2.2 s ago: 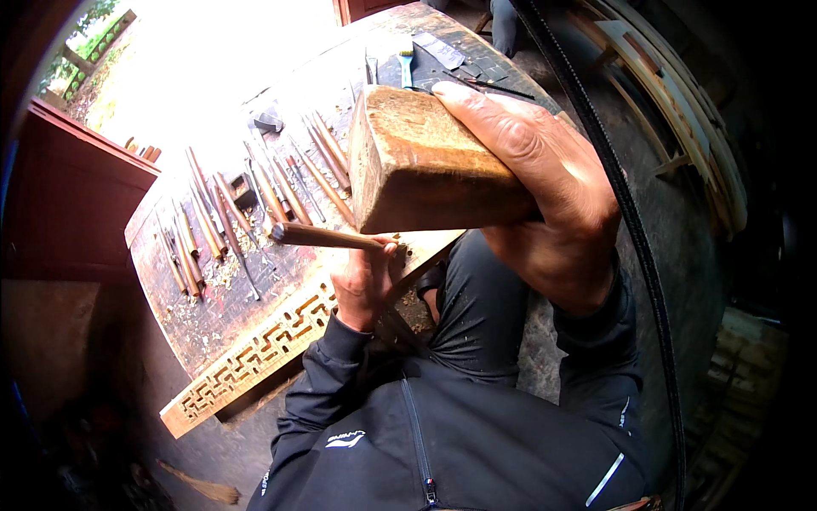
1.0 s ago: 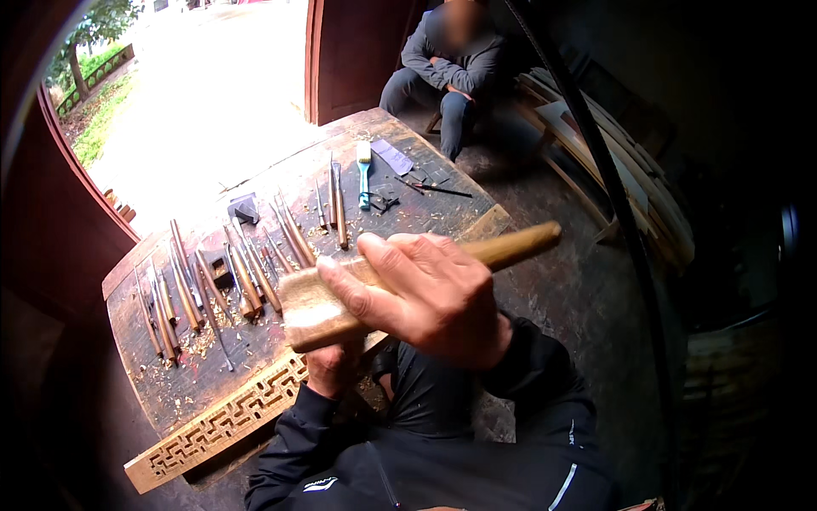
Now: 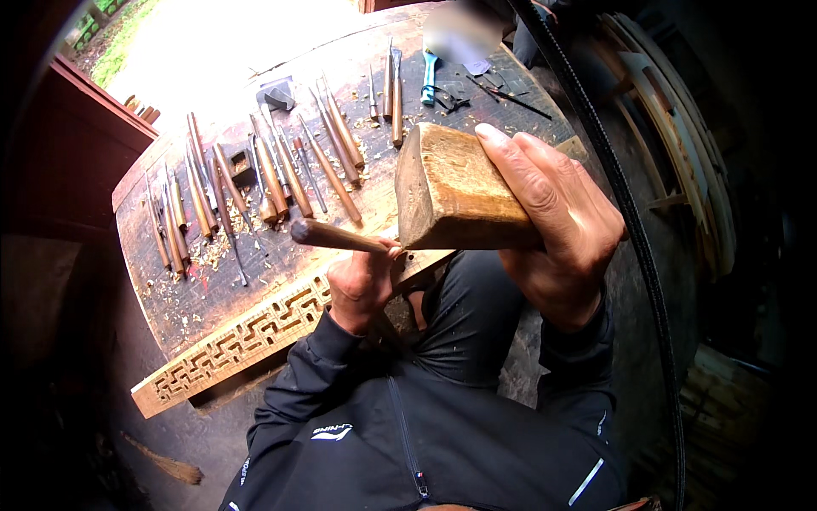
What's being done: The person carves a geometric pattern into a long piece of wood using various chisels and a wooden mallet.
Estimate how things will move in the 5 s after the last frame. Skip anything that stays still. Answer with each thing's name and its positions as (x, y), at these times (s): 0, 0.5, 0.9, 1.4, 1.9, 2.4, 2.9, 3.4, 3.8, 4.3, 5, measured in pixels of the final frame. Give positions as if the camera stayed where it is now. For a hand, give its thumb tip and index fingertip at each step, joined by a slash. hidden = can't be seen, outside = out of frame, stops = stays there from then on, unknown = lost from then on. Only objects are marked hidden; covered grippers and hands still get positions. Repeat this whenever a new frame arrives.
wooden mallet: (492, 194) (484, 195) (510, 187) (485, 205) (473, 209) (486, 199) (507, 195) (507, 194) (507, 196) (519, 198) (529, 201)
flat chisel with long brown wooden handle: (351, 240) (381, 242) (405, 243) (264, 269) (269, 260) (439, 194) (497, 291) (490, 282) (489, 256) (488, 295) (484, 298)
left hand: (393, 250)/(387, 240) (399, 256)/(399, 245) (402, 254)/(406, 243) (331, 259)/(322, 253) (320, 256)/(312, 240) (417, 248)/(417, 212) (488, 299)/(504, 264) (481, 287)/(492, 260) (474, 275)/(479, 245) (482, 296)/(498, 276) (479, 296)/(490, 276)
right hand: (499, 195)/(497, 138) (501, 204)/(480, 129) (504, 185)/(504, 113) (483, 203)/(494, 160) (475, 201)/(477, 166) (481, 199)/(493, 157) (484, 203)/(510, 164) (481, 208)/(509, 162) (485, 210)/(511, 165) (486, 209)/(527, 169) (500, 209)/(537, 176)

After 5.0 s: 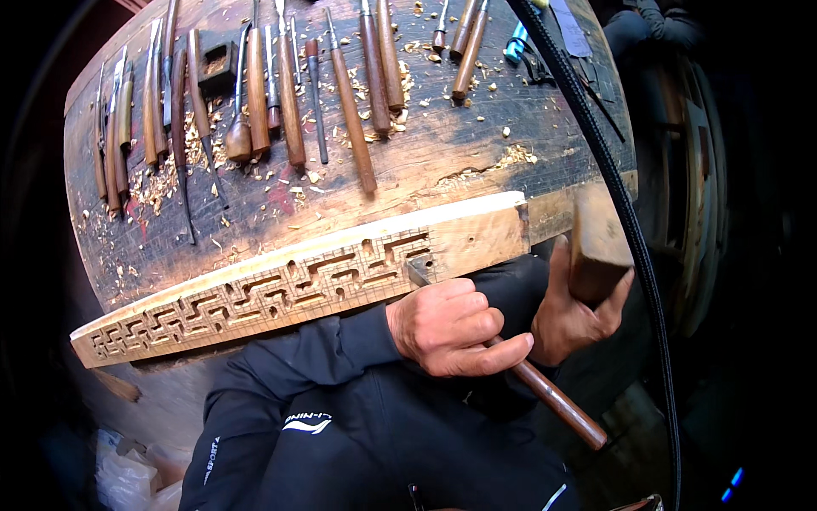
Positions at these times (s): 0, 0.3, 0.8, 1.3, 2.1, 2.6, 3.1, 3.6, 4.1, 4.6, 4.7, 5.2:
wooden mallet: (596, 255) (647, 402) (638, 474) (653, 460) (628, 429) (609, 400) (617, 403) (622, 405) (628, 406) (630, 408) (631, 410) (637, 419)
flat chisel with long brown wooden handle: (508, 356) (512, 357) (514, 366) (515, 357) (493, 375) (502, 364) (512, 360) stops
left hand: (500, 343)/(529, 340) (501, 344)/(527, 339) (499, 350)/(526, 346) (497, 340)/(520, 334) (495, 364)/(517, 359) (501, 356)/(528, 349) (513, 359)/(540, 345) (515, 360)/(541, 344) (518, 358)/(541, 341) (514, 360)/(535, 344) (514, 358)/(535, 346) (509, 355)/(532, 343)
right hand: (558, 243)/(618, 233) (628, 355)/(664, 358) (630, 457)/(678, 463) (666, 424)/(701, 417) (626, 393)/(650, 384) (583, 367)/(622, 356) (597, 367)/(650, 374) (601, 376)/(656, 368) (603, 378)/(659, 369) (591, 377)/(662, 378) (593, 376)/(662, 380) (603, 381)/(668, 381)

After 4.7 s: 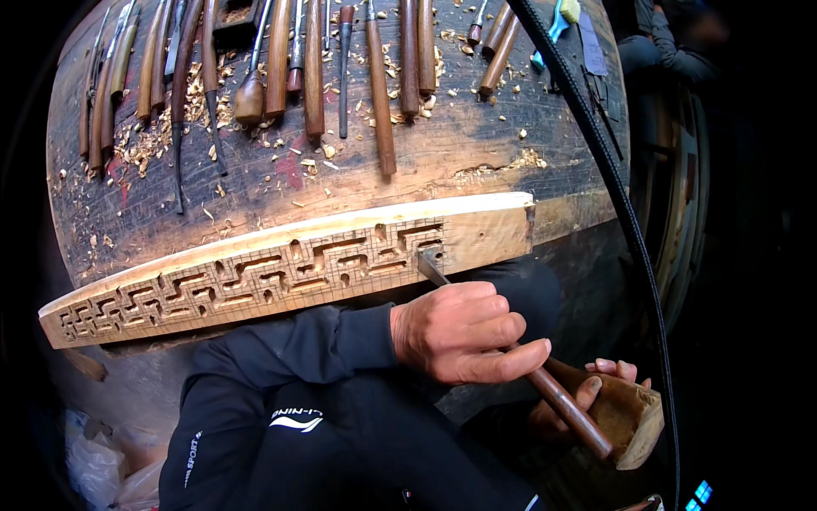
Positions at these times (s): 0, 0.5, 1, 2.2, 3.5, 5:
wooden mallet: (618, 410) (626, 418) (640, 462) (532, 265) (525, 254) (535, 263)
flat chisel with long brown wooden handle: (518, 358) (524, 357) (525, 354) (393, 255) (363, 190) (149, 16)
left hand: (519, 356)/(545, 345) (516, 352)/(545, 342) (516, 351)/(546, 340) (352, 261)/(378, 248) (324, 214)/(332, 195) (209, 9)/(212, 3)
right hand: (585, 376)/(647, 384) (597, 382)/(655, 385) (651, 428)/(685, 437) (524, 262)/(551, 223) (515, 257)/(543, 217) (527, 261)/(561, 225)

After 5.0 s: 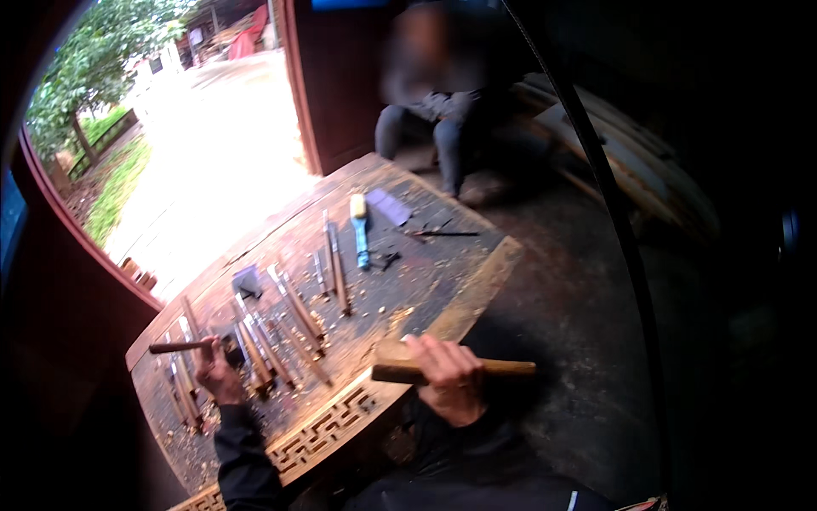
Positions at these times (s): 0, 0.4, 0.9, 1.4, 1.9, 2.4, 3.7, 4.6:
wooden mallet: (434, 365) (443, 367) (442, 367) (623, 375) (410, 395) (412, 395) (420, 373) (430, 367)
flat chisel with long brown wooden handle: (192, 346) (200, 341) (199, 341) (195, 344) (197, 341) (198, 344) (198, 346) (223, 336)
left hand: (220, 339)/(219, 335) (219, 337)/(219, 334) (219, 336)/(220, 334) (217, 340)/(217, 336) (218, 337)/(219, 335) (219, 338)/(221, 336) (220, 338)/(219, 333) (239, 361)/(247, 355)
right hand: (436, 368)/(419, 337) (436, 374)/(420, 339) (436, 374)/(421, 338) (605, 375)/(629, 327) (403, 409)/(387, 394) (402, 402)/(388, 398) (407, 376)/(394, 363) (418, 361)/(396, 352)

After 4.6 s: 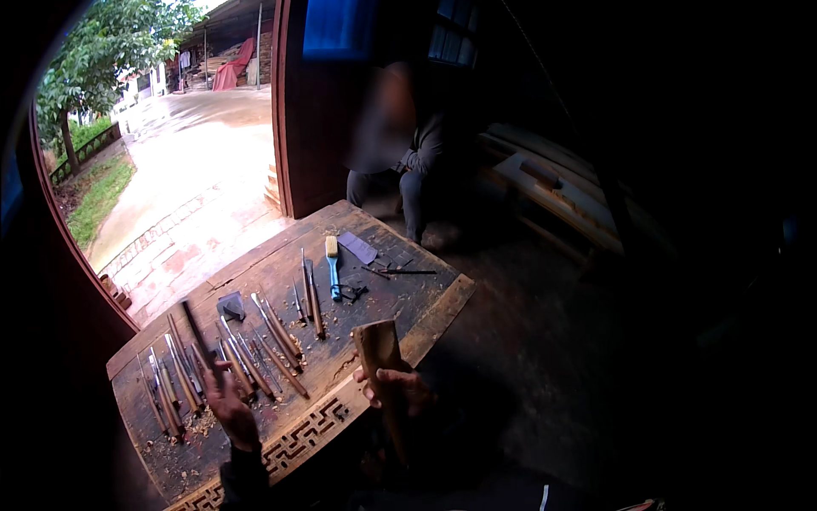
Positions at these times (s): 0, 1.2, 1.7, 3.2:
wooden mallet: (386, 377) (388, 385) (407, 380) (393, 387)
flat chisel with long brown wooden handle: (204, 351) (250, 419) (169, 395) (168, 348)
left hand: (219, 375)/(225, 369) (248, 439)/(244, 433) (203, 398)/(200, 387) (192, 353)/(190, 352)
right hand: (375, 371)/(356, 366) (389, 375)/(358, 368) (419, 366)/(383, 361) (399, 381)/(365, 375)

